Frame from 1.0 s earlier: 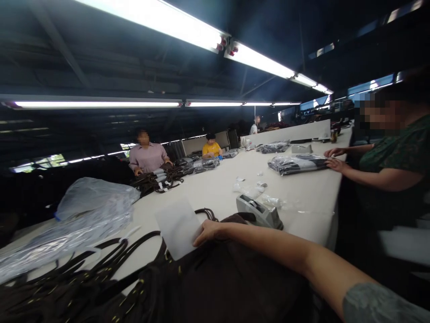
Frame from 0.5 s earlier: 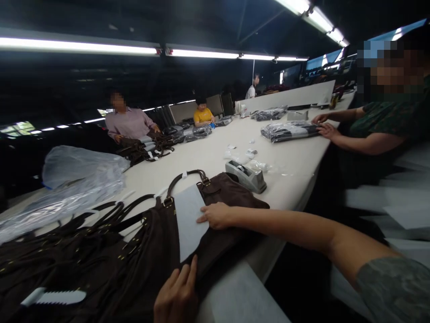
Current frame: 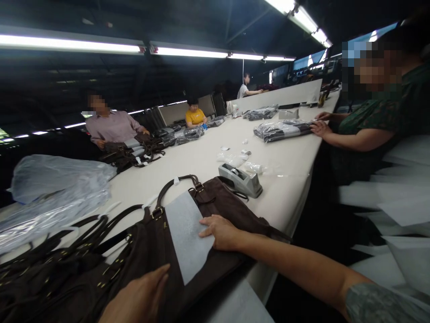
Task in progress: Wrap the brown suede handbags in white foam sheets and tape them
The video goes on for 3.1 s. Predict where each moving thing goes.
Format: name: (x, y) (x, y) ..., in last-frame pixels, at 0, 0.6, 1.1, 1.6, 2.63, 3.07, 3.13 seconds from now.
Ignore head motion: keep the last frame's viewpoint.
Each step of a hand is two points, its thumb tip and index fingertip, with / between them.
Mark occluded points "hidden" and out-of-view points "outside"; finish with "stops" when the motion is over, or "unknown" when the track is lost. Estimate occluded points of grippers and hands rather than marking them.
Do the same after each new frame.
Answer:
white foam sheet: (188, 235) (192, 236) (190, 237) (199, 246) (194, 235) stops
left hand: (163, 276)/(172, 270) (198, 224)/(192, 210) (202, 230)/(199, 216) (182, 235)/(192, 232) unknown
right hand: (212, 245)/(199, 235) (229, 265)/(209, 270) (209, 295)/(201, 299) (197, 235)/(208, 243) (213, 238)/(211, 239) (210, 247)/(210, 244) (212, 248)/(211, 245)

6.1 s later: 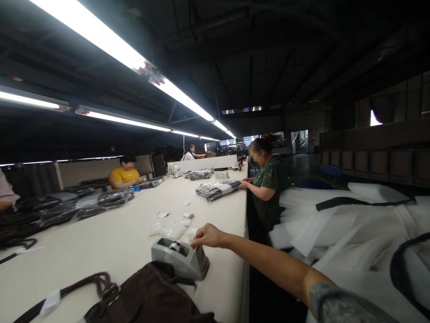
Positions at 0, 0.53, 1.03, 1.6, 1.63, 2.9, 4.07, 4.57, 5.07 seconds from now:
piece of clear tape: hidden (198, 241) (193, 260) outside outside outside hidden hidden outside
piece of clear tape: hidden hidden hidden hidden hidden hidden hidden (202, 245) (209, 264)
right hand: (190, 248)/(192, 247) (200, 244)/(204, 249) (201, 255)/(203, 264) outside outside outside (189, 248)/(193, 249) (204, 249)/(208, 252) (209, 260)/(212, 268)

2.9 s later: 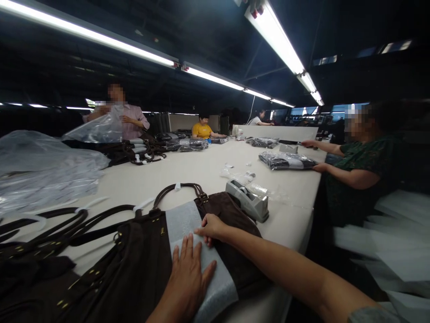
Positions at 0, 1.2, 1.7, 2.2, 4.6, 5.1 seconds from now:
piece of clear tape: (193, 233) hidden hidden (210, 230) stops
piece of clear tape: hidden hidden (267, 197) (270, 214) (193, 229) (193, 229)
right hand: (195, 233)/(200, 226) (255, 194)/(258, 197) (269, 201)/(272, 205) (271, 211)/(273, 217) (255, 196)/(259, 198) (267, 196)/(269, 199)

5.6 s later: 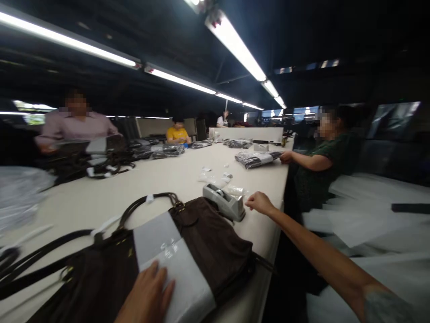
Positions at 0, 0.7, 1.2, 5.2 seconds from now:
brown suede handbag: (168, 262) (168, 262) (168, 262) (131, 227)
white foam sheet: (171, 262) (173, 285) (173, 284) hidden
piece of clear tape: (245, 204) (156, 260) (149, 263) hidden
left hand: (169, 281)/(166, 276) (162, 297)/(166, 290) (162, 297)/(163, 298) unknown
right hand: (248, 208)/(250, 212) (155, 254)/(156, 258) (148, 262)/(156, 255) (154, 267)/(150, 237)

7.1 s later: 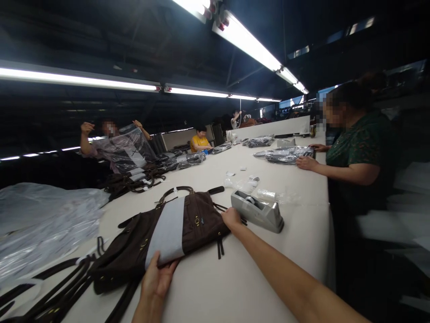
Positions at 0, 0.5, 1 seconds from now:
right hand: (220, 212)/(223, 211) (220, 220)/(214, 216) (213, 199)/(214, 206)

